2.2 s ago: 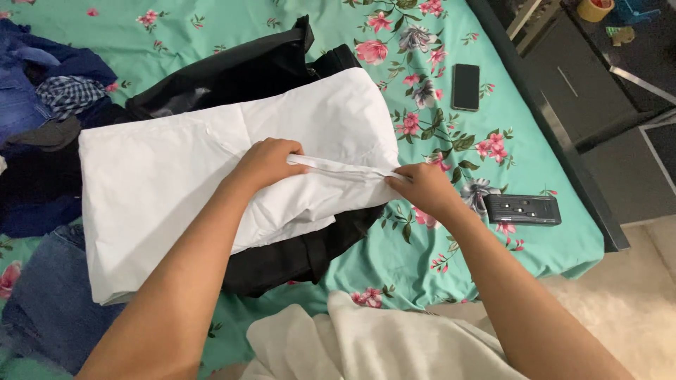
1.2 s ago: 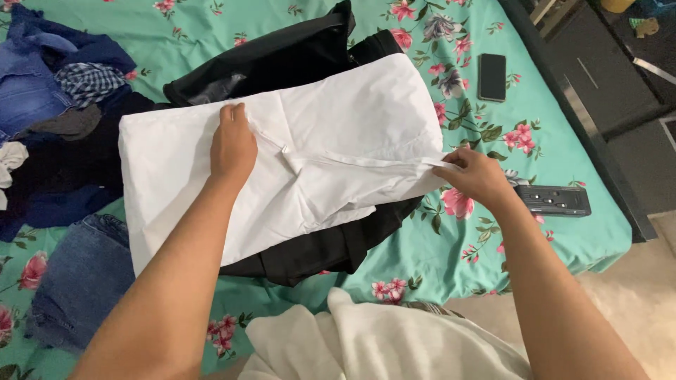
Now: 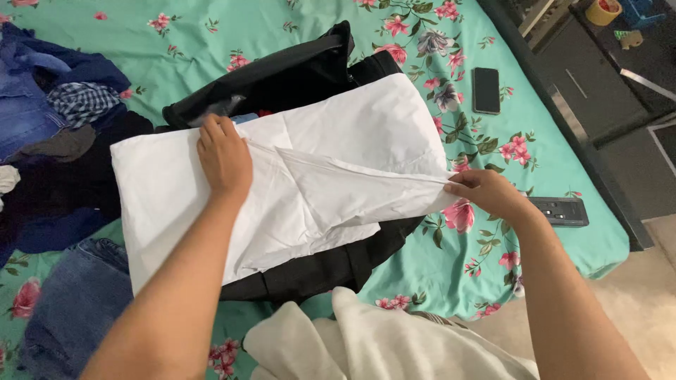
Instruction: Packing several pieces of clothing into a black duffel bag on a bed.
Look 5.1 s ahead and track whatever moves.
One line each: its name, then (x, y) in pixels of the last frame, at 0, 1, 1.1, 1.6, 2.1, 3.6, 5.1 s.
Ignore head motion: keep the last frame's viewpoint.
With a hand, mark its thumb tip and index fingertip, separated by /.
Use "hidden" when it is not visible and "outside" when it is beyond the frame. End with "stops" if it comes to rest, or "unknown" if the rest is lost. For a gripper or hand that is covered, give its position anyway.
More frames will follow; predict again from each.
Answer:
white trousers: (277, 184) (279, 190) (281, 190) (285, 185) (286, 188) (284, 188) (326, 182)
left hand: (243, 138)/(223, 118) (270, 168)/(244, 142) (271, 167)/(245, 143) (285, 186)/(260, 164) (347, 206)/(320, 179) (341, 233)/(344, 201) (432, 203)/(436, 190)
right hand: (447, 187)/(452, 183) (487, 188)/(470, 180) (487, 189)/(470, 181) (488, 184)/(472, 180) (337, 216)/(328, 198) (378, 225)/(357, 202) (467, 196)/(463, 181)

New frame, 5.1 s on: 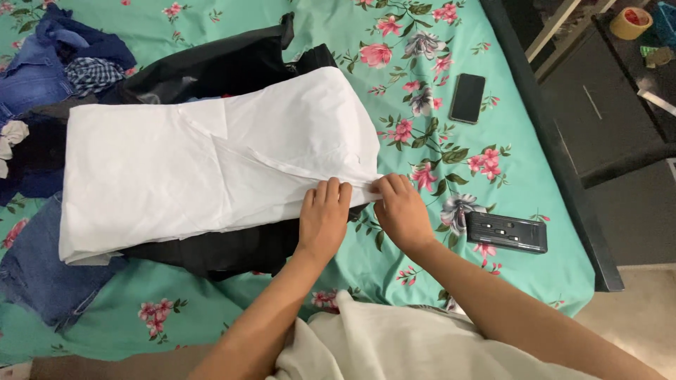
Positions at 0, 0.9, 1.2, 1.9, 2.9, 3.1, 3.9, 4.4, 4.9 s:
left hand: (338, 204)/(342, 192) (374, 205)/(391, 186) (389, 206)/(400, 188) (391, 207)/(398, 197) (393, 207)/(401, 201) (392, 204)/(408, 183) (383, 201)/(397, 182) (395, 179)/(387, 160) (382, 173)/(379, 152)
right hand: (380, 204)/(375, 188) (403, 168)/(386, 179) (385, 175)/(376, 181) (398, 172)/(387, 176) (415, 179)/(407, 182) (416, 183)/(412, 187) (420, 179)/(410, 184) (420, 185)/(416, 185) (423, 177)/(419, 170)

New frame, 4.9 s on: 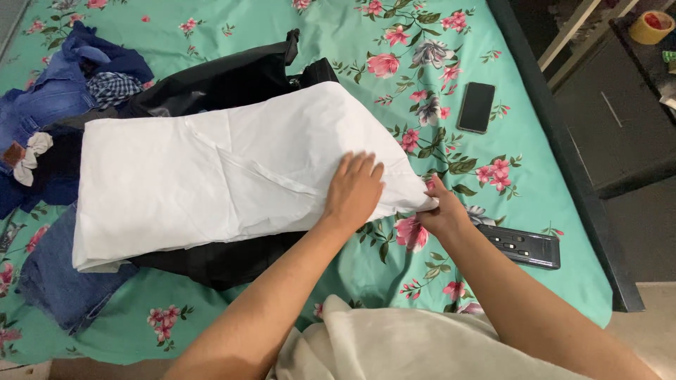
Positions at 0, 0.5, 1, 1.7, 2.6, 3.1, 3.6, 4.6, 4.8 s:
white trousers: (239, 175) (249, 176) (251, 180) (253, 176) (230, 183) (218, 182) (209, 177) (181, 187) (179, 188)
left hand: (383, 185)/(379, 163) (320, 152)/(292, 135) (283, 181)/(257, 177) (291, 201)/(262, 187) (328, 147)/(340, 120) (258, 159)/(259, 123) (171, 181)/(173, 140) (93, 207)/(92, 167) (100, 206)/(101, 168)
right hand: (431, 187)/(428, 179) (435, 186)/(445, 168) (435, 171)/(451, 154) (424, 155)/(444, 130) (335, 201)/(314, 172) (275, 250)/(255, 226) (287, 221)/(287, 206) (270, 211)/(271, 194) (260, 223)/(258, 202)

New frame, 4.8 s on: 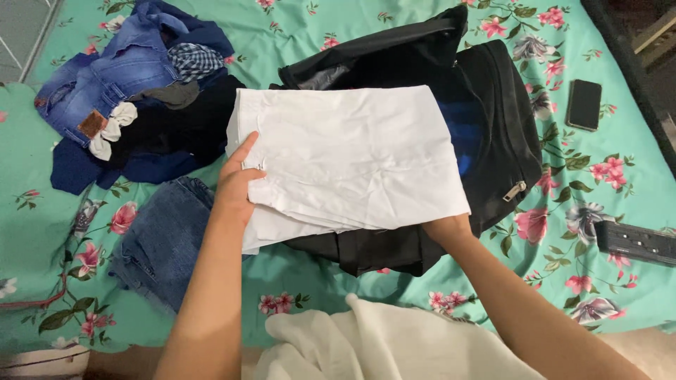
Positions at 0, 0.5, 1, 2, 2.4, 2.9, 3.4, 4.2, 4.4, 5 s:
white trousers: (343, 160) (342, 162) (340, 162) (337, 162) (338, 161) (354, 152) (376, 148) (405, 144) (408, 143) (404, 147)
left hand: (265, 175)/(260, 133) (262, 163)/(256, 134) (261, 163)/(255, 135) (259, 164)/(254, 138) (258, 166)/(252, 140) (274, 161)/(266, 134) (306, 155)/(299, 127) (372, 147)/(366, 123) (383, 142)/(377, 118) (384, 137)/(380, 111)
right hand: (417, 202)/(415, 180) (413, 218)/(411, 197) (401, 213)/(406, 207) (435, 175)/(455, 159) (435, 160)/(432, 172) (457, 147)/(449, 150) (496, 134)/(487, 137) (570, 130)/(559, 129) (580, 131)/(567, 131) (586, 95)/(583, 88)

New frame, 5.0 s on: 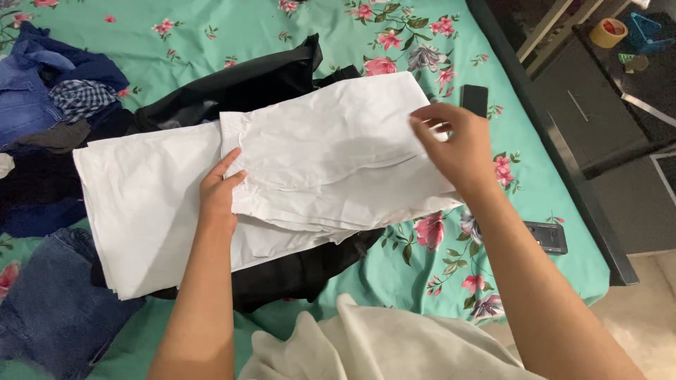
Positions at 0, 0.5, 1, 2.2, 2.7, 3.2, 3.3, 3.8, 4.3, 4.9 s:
white trousers: (275, 182) (269, 177) (267, 175) (269, 173) (279, 170) (285, 171) (286, 171) (288, 176) (293, 178) (300, 174)
left hand: (247, 175)/(242, 148) (241, 174)/(236, 150) (237, 171)/(232, 147) (214, 173)/(207, 148) (203, 190)/(193, 157) (176, 200)/(162, 163) (169, 204)/(154, 168) (144, 219)/(130, 183) (131, 228)/(117, 196) (137, 221)/(120, 195)
right hand: (414, 122)/(416, 114) (387, 253)/(377, 235) (381, 263)/(357, 220) (408, 193)/(406, 160) (425, 138)/(402, 121) (406, 143)/(386, 132) (402, 145)/(384, 135) (389, 151)/(373, 143) (389, 158)/(376, 151) (400, 175)/(386, 167)

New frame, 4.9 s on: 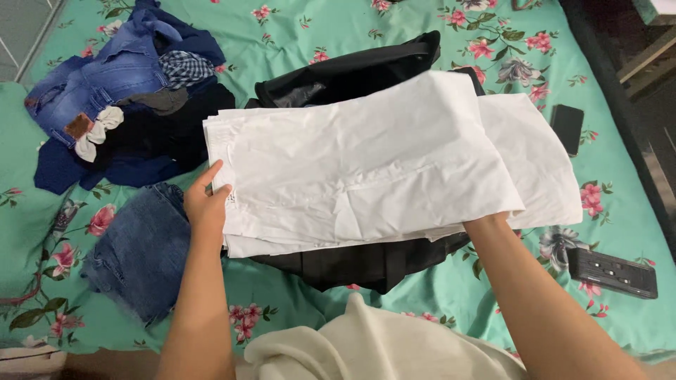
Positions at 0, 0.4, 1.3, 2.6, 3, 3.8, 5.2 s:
white trousers: (382, 169) (383, 170) (386, 172) (383, 171) (381, 167) (366, 162) (375, 171)
left hand: (232, 187)/(221, 160) (233, 181)/(227, 153) (233, 176)/(228, 149) (441, 223)/(462, 186) (442, 212)/(462, 184) (425, 218)/(463, 188) (410, 244)/(408, 199)
right hand: (475, 188)/(460, 176) (480, 191)/(464, 179) (485, 195)/(468, 180) (485, 160)/(464, 142) (477, 158)/(453, 145) (466, 235)/(450, 232) (485, 174)/(481, 141)

